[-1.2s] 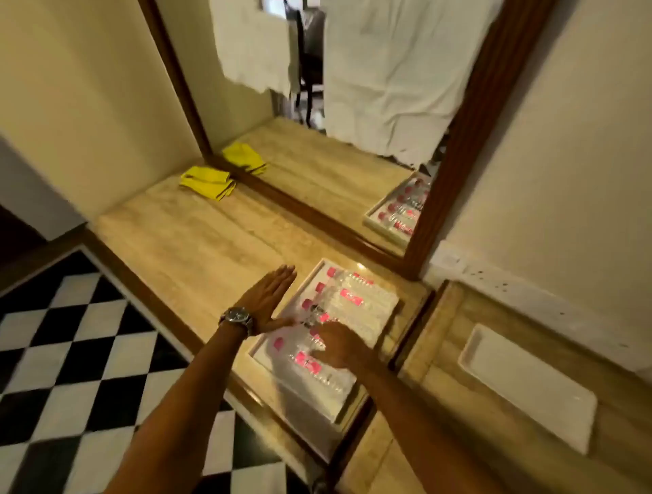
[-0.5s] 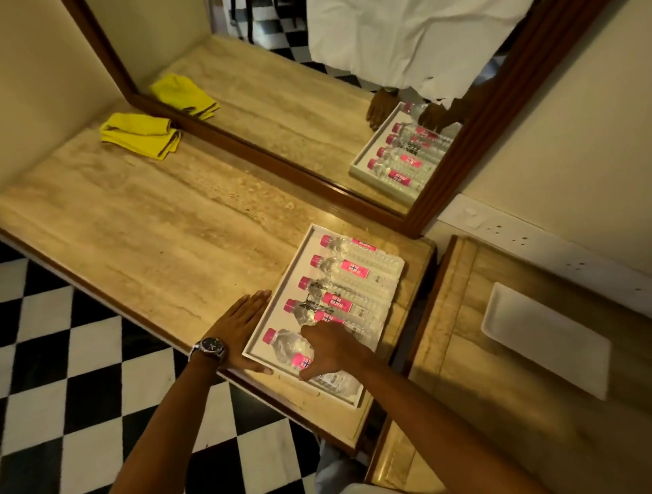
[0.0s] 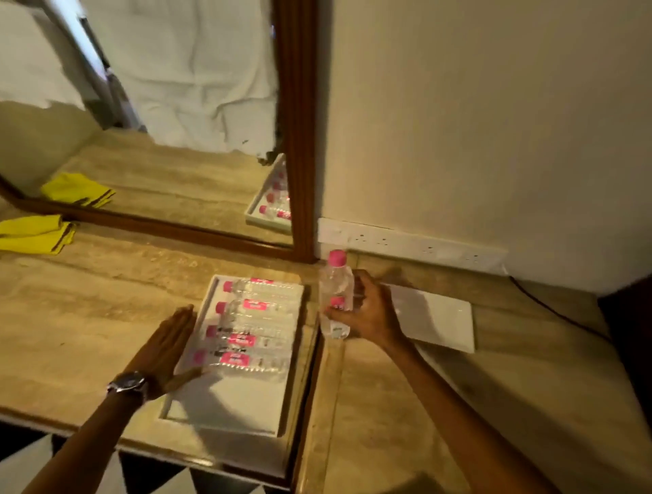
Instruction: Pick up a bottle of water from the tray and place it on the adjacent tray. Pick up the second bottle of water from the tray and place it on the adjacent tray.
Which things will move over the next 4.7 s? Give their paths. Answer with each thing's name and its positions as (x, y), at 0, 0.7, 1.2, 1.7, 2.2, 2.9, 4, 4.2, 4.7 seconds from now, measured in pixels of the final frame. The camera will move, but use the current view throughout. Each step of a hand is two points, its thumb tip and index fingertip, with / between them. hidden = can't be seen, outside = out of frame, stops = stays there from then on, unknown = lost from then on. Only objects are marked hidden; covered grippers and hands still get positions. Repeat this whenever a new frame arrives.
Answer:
clear water bottle with pink cap: (336, 295) (406, 287) (407, 294) stops
clear water bottle with pink cap: (240, 361) (240, 361) (240, 361) (240, 361) (241, 361) (234, 372) (467, 332) (474, 304) (459, 297)
left hand: (206, 366)/(191, 318) (391, 340)/(368, 295) (390, 340)/(368, 297) (314, 348)/(287, 306) (182, 424)/(156, 357) (184, 427)/(178, 363) (403, 342)/(370, 296) (397, 343)/(372, 304) (409, 347)/(373, 300)
right hand: (320, 311)/(339, 277) (390, 297)/(416, 273) (390, 306)/(419, 274) (327, 290)/(340, 263) (244, 373)/(244, 363) (232, 382)/(229, 354) (456, 355)/(479, 312) (462, 323)/(492, 292) (448, 314)/(479, 288)

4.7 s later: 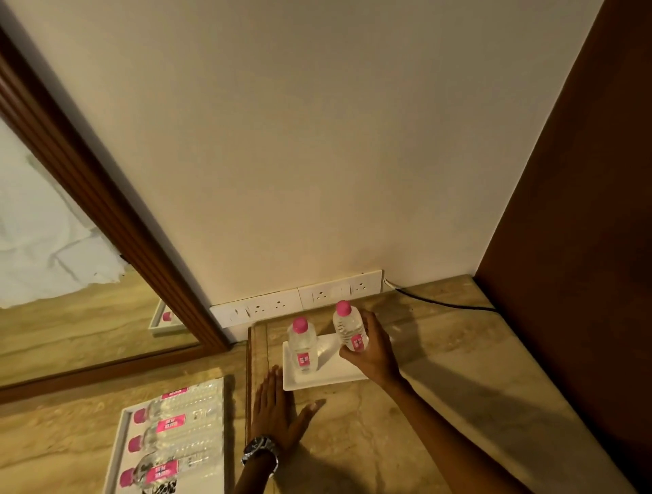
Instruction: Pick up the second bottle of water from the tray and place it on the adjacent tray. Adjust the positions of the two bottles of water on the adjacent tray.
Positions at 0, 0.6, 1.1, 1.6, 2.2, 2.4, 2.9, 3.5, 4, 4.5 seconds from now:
left hand: (318, 398)/(278, 365) (321, 367)/(301, 347) (321, 367)/(294, 346) (322, 369)/(298, 349) (321, 369)/(296, 350) (321, 368)/(298, 351) (320, 370)/(299, 353) (319, 372)/(299, 354) (330, 368)/(290, 341) (328, 356)/(304, 332)
right hand: (339, 350)/(357, 315) (340, 358)/(357, 332) (343, 360)/(359, 331) (343, 358)/(362, 327) (344, 359)/(363, 328) (344, 359)/(363, 329) (344, 360)/(364, 330) (344, 361)/(364, 330) (336, 358)/(367, 324) (338, 353)/(366, 323)

